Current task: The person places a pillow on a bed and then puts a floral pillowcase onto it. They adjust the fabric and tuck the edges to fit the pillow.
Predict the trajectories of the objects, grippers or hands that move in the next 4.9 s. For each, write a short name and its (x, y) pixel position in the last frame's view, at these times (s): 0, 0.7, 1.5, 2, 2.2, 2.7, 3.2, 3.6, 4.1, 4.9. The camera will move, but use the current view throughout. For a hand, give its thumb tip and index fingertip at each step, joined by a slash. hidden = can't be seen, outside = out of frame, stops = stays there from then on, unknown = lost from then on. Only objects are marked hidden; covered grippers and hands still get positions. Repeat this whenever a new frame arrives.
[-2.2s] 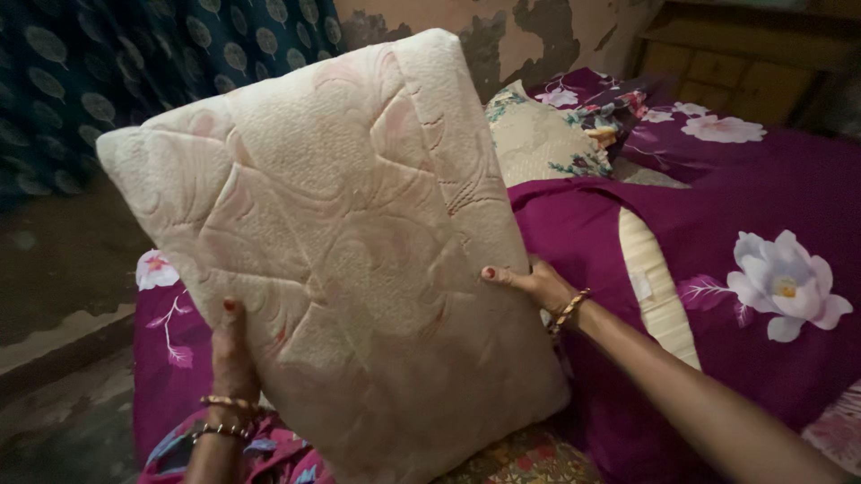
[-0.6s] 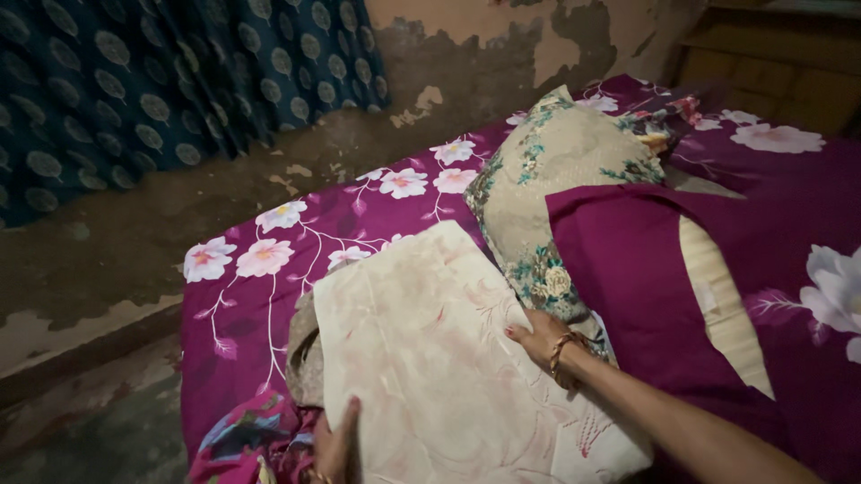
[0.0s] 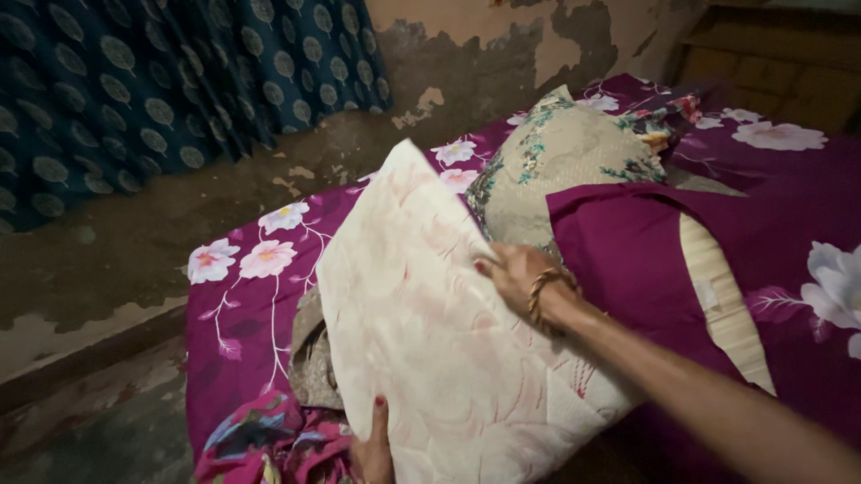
cream quilted cushion: (444, 343) (562, 306) (670, 224) (662, 233) (660, 225) (732, 221) outside outside outside outside
left hand: (383, 398)/(375, 391) (503, 461)/(492, 406) (536, 284)/(474, 257) (638, 319)/(539, 325) (618, 306)/(531, 322) (658, 295)/(582, 299) outside/(830, 311) outside outside (614, 358)/(580, 319)
right hand: (479, 262)/(482, 264) (586, 212)/(587, 209) (805, 204)/(806, 216) (754, 226)/(744, 235) (749, 215)/(749, 216) outside outside outside outside (650, 335)/(654, 269)

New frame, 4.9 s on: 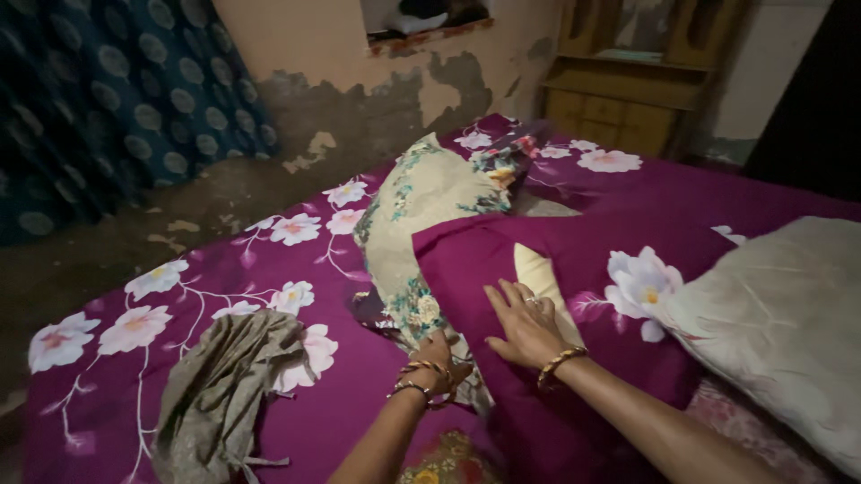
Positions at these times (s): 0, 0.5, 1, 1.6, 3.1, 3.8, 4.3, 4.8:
beige floral pillowcase: (410, 229) (405, 228) (411, 220) (402, 242) (372, 278) (373, 317) (366, 322) (351, 364)
left hand: (471, 370)/(445, 339) (445, 372)/(415, 342) (422, 310)/(413, 285) (362, 274)/(369, 256) (265, 268)/(267, 257) (286, 323)/(291, 333) (304, 371)/(288, 357) (388, 440)/(362, 406)
right hand: (493, 345)/(491, 286) (467, 343)/(454, 274) (470, 340)/(451, 278) (494, 321)/(470, 264) (434, 297)/(438, 219) (422, 371)/(403, 281) (443, 315)/(415, 300) (392, 385)/(394, 372)

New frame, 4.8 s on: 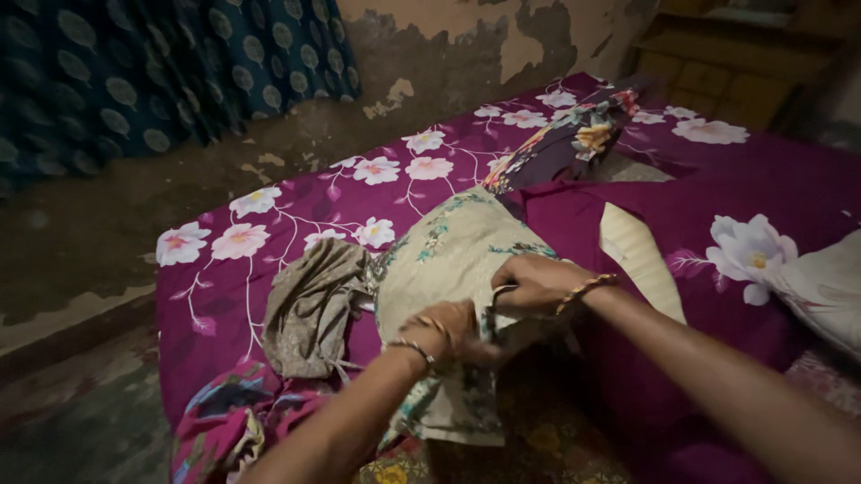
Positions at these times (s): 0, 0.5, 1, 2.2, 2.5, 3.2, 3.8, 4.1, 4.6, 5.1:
beige floral pillowcase: (451, 289) (467, 287) (482, 277) (482, 285) (460, 274) (454, 305) (458, 321) (454, 331) (454, 328) (467, 323)
plain white pillow: hidden hidden (523, 352) (561, 349) (518, 317) (521, 364) (525, 403) (544, 414) (506, 427) (548, 420)
left hand: (487, 355)/(460, 326) (474, 319)/(468, 332) (459, 299)/(447, 305) (545, 360)/(529, 289) (504, 323)/(500, 261) (521, 403)/(522, 357) (527, 361)/(535, 336) (514, 382)/(525, 358) (447, 446)/(395, 389) (435, 459)/(388, 413)
right hand: (499, 306)/(497, 298) (546, 295)/(545, 293) (538, 256)/(534, 253) (577, 326)/(614, 311) (528, 302)/(534, 299) (542, 388)/(551, 378) (537, 418)/(536, 409) (560, 414)/(561, 406) (550, 387)/(559, 364) (494, 454)/(483, 423)

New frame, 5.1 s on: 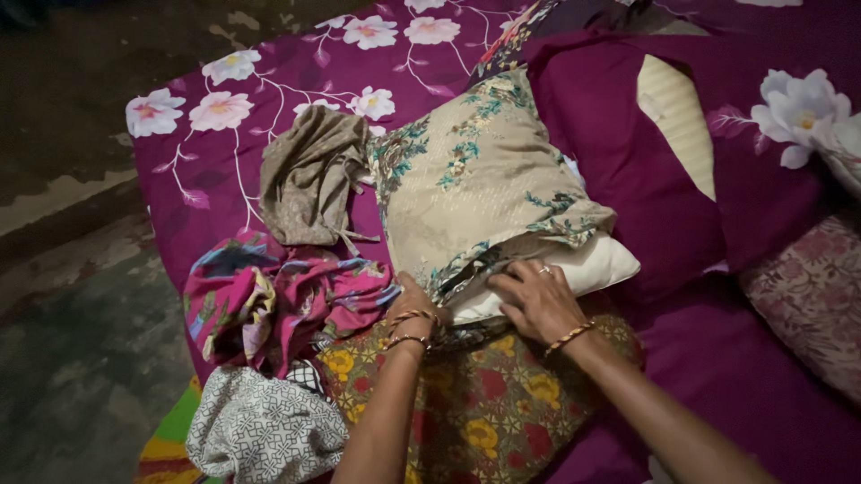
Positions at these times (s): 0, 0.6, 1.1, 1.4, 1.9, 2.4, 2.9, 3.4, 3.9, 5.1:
beige floral pillowcase: (478, 186) (476, 186) (478, 196) (473, 203) (481, 182) (471, 179) (483, 181) stops
left hand: (444, 315)/(395, 277) (441, 306)/(406, 290) (445, 297)/(407, 282) (443, 299)/(398, 281) (451, 302)/(440, 296) (426, 286)/(406, 269) (420, 293)/(396, 267) (390, 298)/(378, 285) (432, 295)/(399, 262) (427, 293)/(417, 255)
right hand: (503, 307)/(492, 280) (494, 317)/(481, 295) (490, 308)/(468, 286) (486, 309)/(465, 286) (474, 310)/(460, 290) (459, 305)/(464, 294) (458, 311)/(463, 301) (456, 287)/(454, 288) (459, 292)/(464, 279) (454, 292)/(453, 268)

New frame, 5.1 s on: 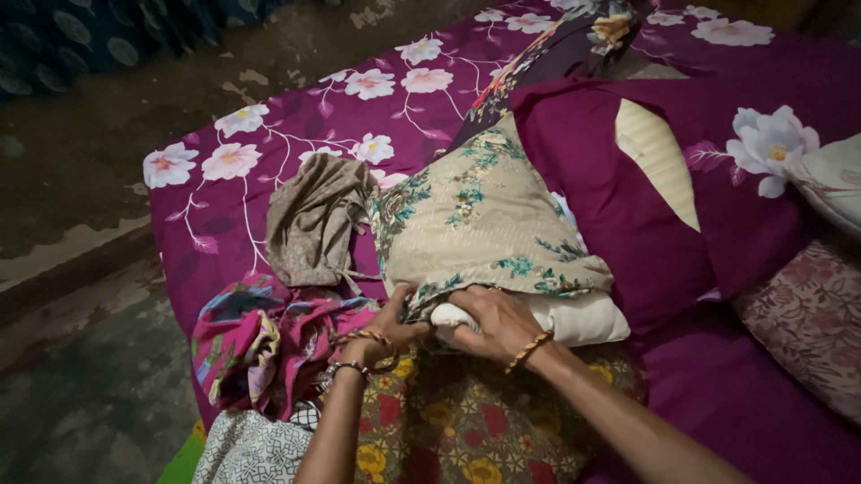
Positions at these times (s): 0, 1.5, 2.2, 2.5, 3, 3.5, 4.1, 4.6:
plain white pillow: (545, 319) (515, 338) (528, 340) (520, 330) (517, 339) (494, 350) (479, 355) (458, 349)
left hand: (428, 331)/(418, 294) (464, 345)/(473, 315) (522, 287)/(524, 275) (497, 283)/(488, 278) (517, 283)/(519, 257) (548, 280)/(549, 246) (546, 329)/(532, 268) (516, 295)/(506, 281)
right hand: (452, 330)/(451, 306) (536, 310)/(534, 272) (572, 306)/(606, 299) (542, 309)/(569, 307) (544, 304)/(580, 276) (574, 294)/(578, 287) (567, 281)/(558, 270) (533, 271)/(521, 251)

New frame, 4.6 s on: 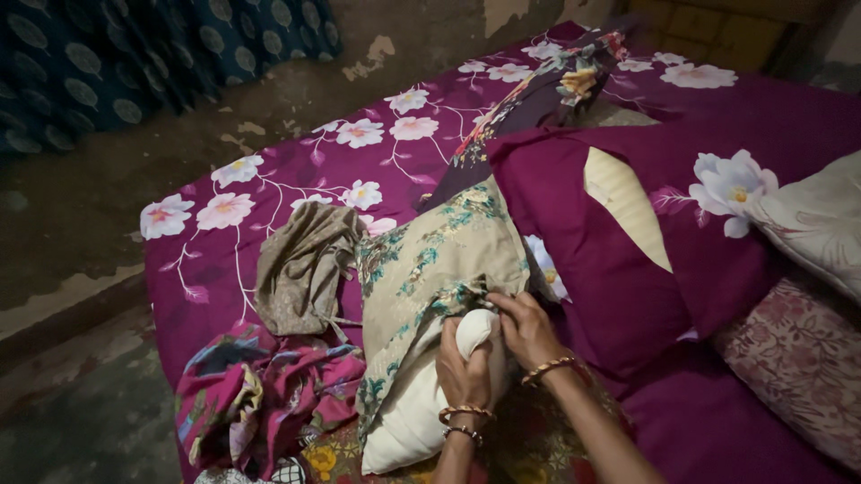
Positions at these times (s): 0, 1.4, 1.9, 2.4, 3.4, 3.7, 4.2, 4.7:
beige floral pillowcase: (437, 269) (441, 261) (431, 281) (431, 282) (442, 284) stops
plain white pillow: (428, 397) (425, 381) (429, 405) (434, 400) (474, 406) stops
left hand: (483, 340)/(474, 326) (474, 325)/(458, 302) (502, 337)/(485, 313) (516, 357)/(502, 321) (439, 353)/(419, 322) (435, 320)/(426, 321) (443, 333)/(423, 314) (415, 324)/(399, 308)
right hand: (504, 315)/(492, 295) (511, 306)/(511, 271) (517, 306)/(523, 296) (523, 284)/(528, 282) (474, 336)/(479, 301) (473, 332)/(479, 308) (465, 278)/(471, 270) (460, 309)/(466, 294)

